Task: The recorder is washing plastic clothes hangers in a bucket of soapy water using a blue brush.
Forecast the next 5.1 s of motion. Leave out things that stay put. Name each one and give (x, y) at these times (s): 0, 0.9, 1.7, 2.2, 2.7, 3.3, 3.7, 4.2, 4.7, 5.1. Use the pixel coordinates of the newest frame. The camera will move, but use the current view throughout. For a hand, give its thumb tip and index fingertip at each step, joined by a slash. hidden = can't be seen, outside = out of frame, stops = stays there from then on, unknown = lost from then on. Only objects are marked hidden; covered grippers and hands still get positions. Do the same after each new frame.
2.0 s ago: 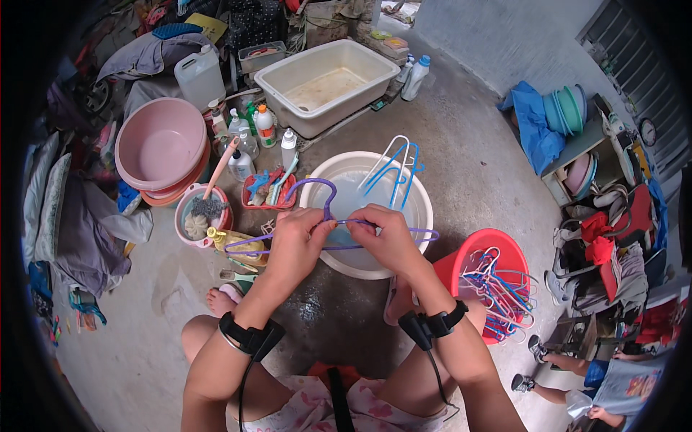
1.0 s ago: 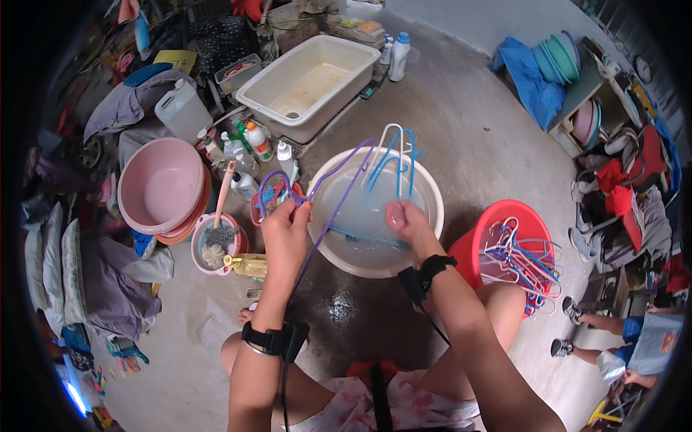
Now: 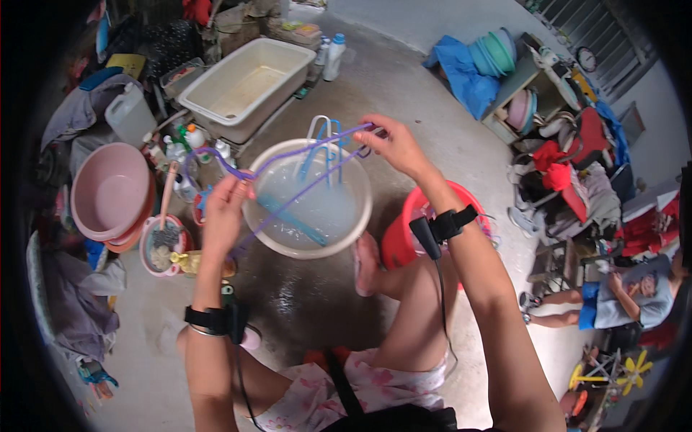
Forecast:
purple plastic hanger: (281, 186) (468, 232) (450, 226) (457, 224) (441, 247) hidden hidden hidden hidden hidden
left hand: (244, 178)/(253, 174) (214, 188)/(211, 175) (225, 191)/(220, 177) (222, 196)/(218, 181) (229, 199)/(225, 183) (235, 210)/(230, 191) (238, 215)/(232, 195) (247, 214)/(241, 193) (253, 216)/(247, 196) (255, 213)/(251, 192)
right hand: (358, 131)/(366, 117) (512, 238)/(509, 242) (481, 233)/(482, 234) (501, 230)/(500, 230) (464, 251)/(468, 255) (448, 244)/(460, 225) (460, 239)/(466, 223) (463, 234)/(466, 226) (454, 246)/(459, 234) (462, 245)/(464, 231)

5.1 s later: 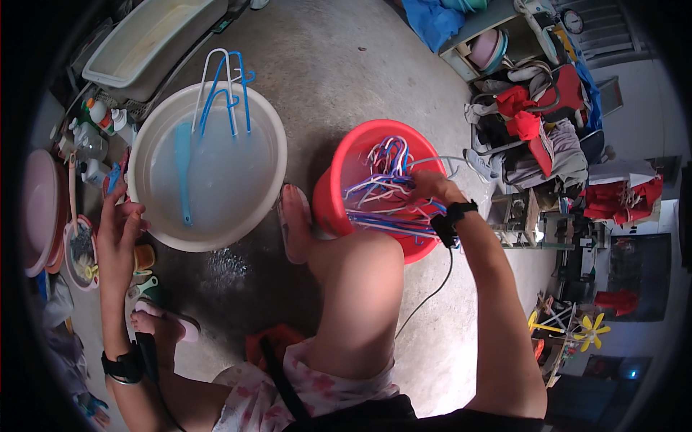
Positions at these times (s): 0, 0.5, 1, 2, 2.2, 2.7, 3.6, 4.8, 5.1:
light blue scrub brush: (184, 173) (184, 173) (184, 173) (194, 162) (211, 159) (220, 153) (236, 188) (238, 193) (186, 152)
blue plastic hanger: (217, 116) (217, 116) (217, 116) (217, 116) (217, 116) (217, 116) (206, 133) (127, 182) (134, 181)
left hand: (134, 211)/(127, 182) (127, 209)/(119, 180) (119, 221)/(106, 189) (118, 253)/(105, 233) (123, 244)/(112, 223) (151, 164)/(155, 163) (166, 86)/(188, 92) (112, 244)/(130, 241) (110, 237)/(127, 244)
right hand: (410, 201)/(413, 183) (404, 180)/(416, 152) (415, 186)/(418, 158) (193, 193)/(196, 189) (218, 162)/(218, 158) (239, 177)/(237, 167) (247, 200)/(243, 196) (251, 193)/(249, 195) (222, 198)/(218, 176)

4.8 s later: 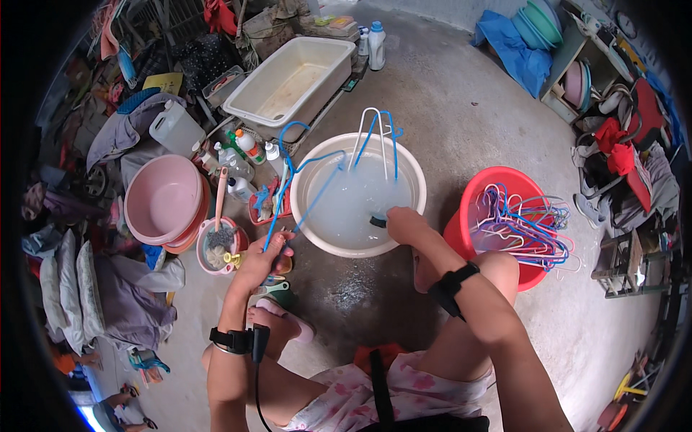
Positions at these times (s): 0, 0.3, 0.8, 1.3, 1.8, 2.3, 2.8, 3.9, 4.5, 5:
light blue scrub brush: (385, 220) (358, 177) (348, 187) (390, 217) (347, 183) (354, 187) (377, 218) (378, 212) (372, 197) (340, 212)
blue plastic hanger: (301, 192) (306, 193) (311, 203) (283, 193) (314, 201) (305, 202) (299, 190) (296, 201) (305, 197) (316, 189)
left hand: (279, 231)/(294, 234) (279, 226)/(288, 237) (279, 230)/(291, 233) (253, 228)/(268, 231) (288, 221)/(300, 230) (275, 227)/(288, 239) (266, 223)/(280, 234) (262, 229)/(277, 237) (283, 222)/(296, 233) (292, 210)/(304, 221)
right hand: (397, 220)/(395, 223) (384, 211)/(381, 197) (366, 216)/(361, 198) (395, 217)/(395, 221) (369, 217)/(368, 197) (371, 213)/(367, 201) (391, 220)/(388, 220) (396, 212)/(393, 215) (386, 207)/(385, 209) (370, 242)/(366, 230)

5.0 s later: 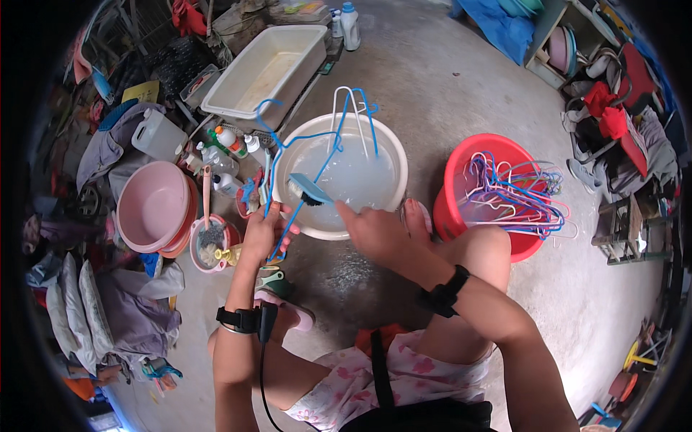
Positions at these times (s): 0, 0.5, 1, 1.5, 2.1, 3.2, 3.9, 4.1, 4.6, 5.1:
light blue scrub brush: (319, 194) (327, 188) (358, 153) (364, 174) (335, 179) (358, 182) (314, 154) (310, 161) (360, 163) (352, 165)
blue plastic hanger: (295, 174) (295, 176) (297, 172) (261, 147) (265, 125) (250, 147) (302, 149) (299, 148) (262, 146) (277, 174)
left hand: (274, 198)/(287, 208) (274, 202)/(287, 212) (270, 199)/(281, 208) (250, 188)/(266, 192) (259, 167)/(278, 168) (234, 187)/(257, 180) (292, 183)/(301, 185) (291, 183)/(299, 183) (255, 185)/(269, 186) (258, 209)/(270, 209)
right hand: (354, 222)/(349, 210) (352, 209)/(348, 198) (372, 168)/(370, 158) (375, 183)/(375, 183) (368, 194)/(379, 189) (371, 181)/(378, 184) (361, 171)/(366, 166) (348, 178)/(354, 170) (378, 171)/(381, 174) (377, 183)/(375, 174)

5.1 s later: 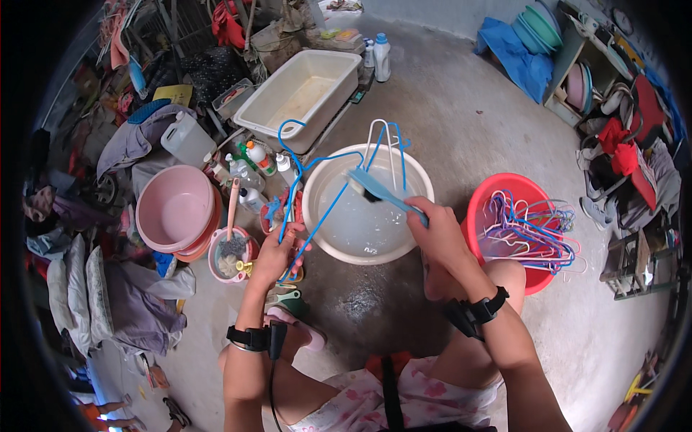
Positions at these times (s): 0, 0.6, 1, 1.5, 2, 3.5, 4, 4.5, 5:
light blue scrub brush: (386, 195) (398, 203) (389, 205) (386, 186) (384, 225) (385, 162) (372, 147) (324, 191) (391, 226)
blue plastic hanger: (314, 195) (284, 188) (299, 198) (332, 205) (290, 193) (358, 208) (368, 183) (318, 210) (308, 207)
left hand: (292, 226)/(302, 229) (262, 231)/(274, 230) (276, 229)/(287, 228) (295, 236)/(307, 234) (268, 228)/(281, 221) (285, 231)/(309, 244) (324, 221)/(329, 211) (321, 212)/(328, 202) (299, 253)/(307, 224)
right hand: (408, 214)/(407, 206) (409, 208)/(407, 207) (408, 216)/(406, 212) (404, 194)/(402, 193) (400, 221)/(399, 223) (409, 174)/(398, 190) (372, 202)/(379, 201) (345, 247)/(353, 225) (399, 228)/(399, 229)

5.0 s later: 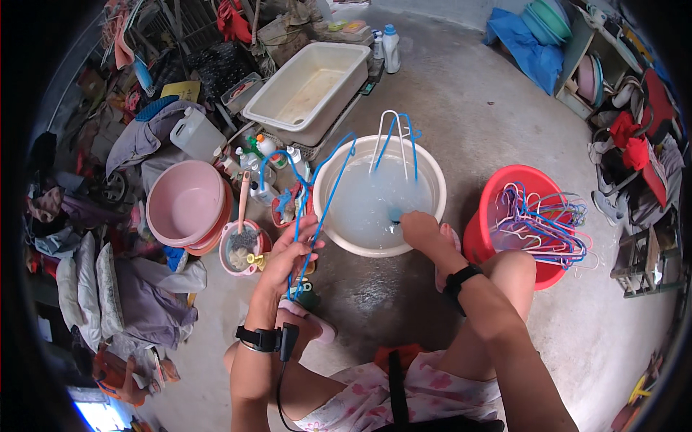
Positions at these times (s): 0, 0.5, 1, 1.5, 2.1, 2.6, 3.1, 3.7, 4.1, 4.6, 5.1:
light blue scrub brush: (399, 218) (366, 187) (358, 190) (397, 216) (361, 207) (396, 219) (378, 179) (395, 210) (386, 230) stops
blue plastic hanger: (315, 200) (330, 205) (322, 209) (301, 211) (307, 202) (306, 194) (329, 187) (301, 168) (361, 188) (442, 131) (569, 213)
left hand: (307, 246)/(315, 217) (316, 231)/(327, 217) (310, 235)/(321, 222) (289, 240)/(300, 222) (305, 227)/(314, 212) (303, 221)/(311, 206) (324, 207)/(334, 199) (300, 188)/(314, 184) (328, 212)/(347, 215) (302, 201)/(306, 188) (280, 200)/(293, 197)
right hand: (408, 221)/(407, 222) (402, 214)/(396, 196) (386, 218)/(381, 203) (407, 216)/(407, 218) (387, 217)/(382, 210) (406, 224)/(405, 221) (394, 208)/(393, 192) (407, 227)/(409, 215) (437, 154)/(462, 138) (540, 97)/(515, 112) (622, 205)/(607, 209)

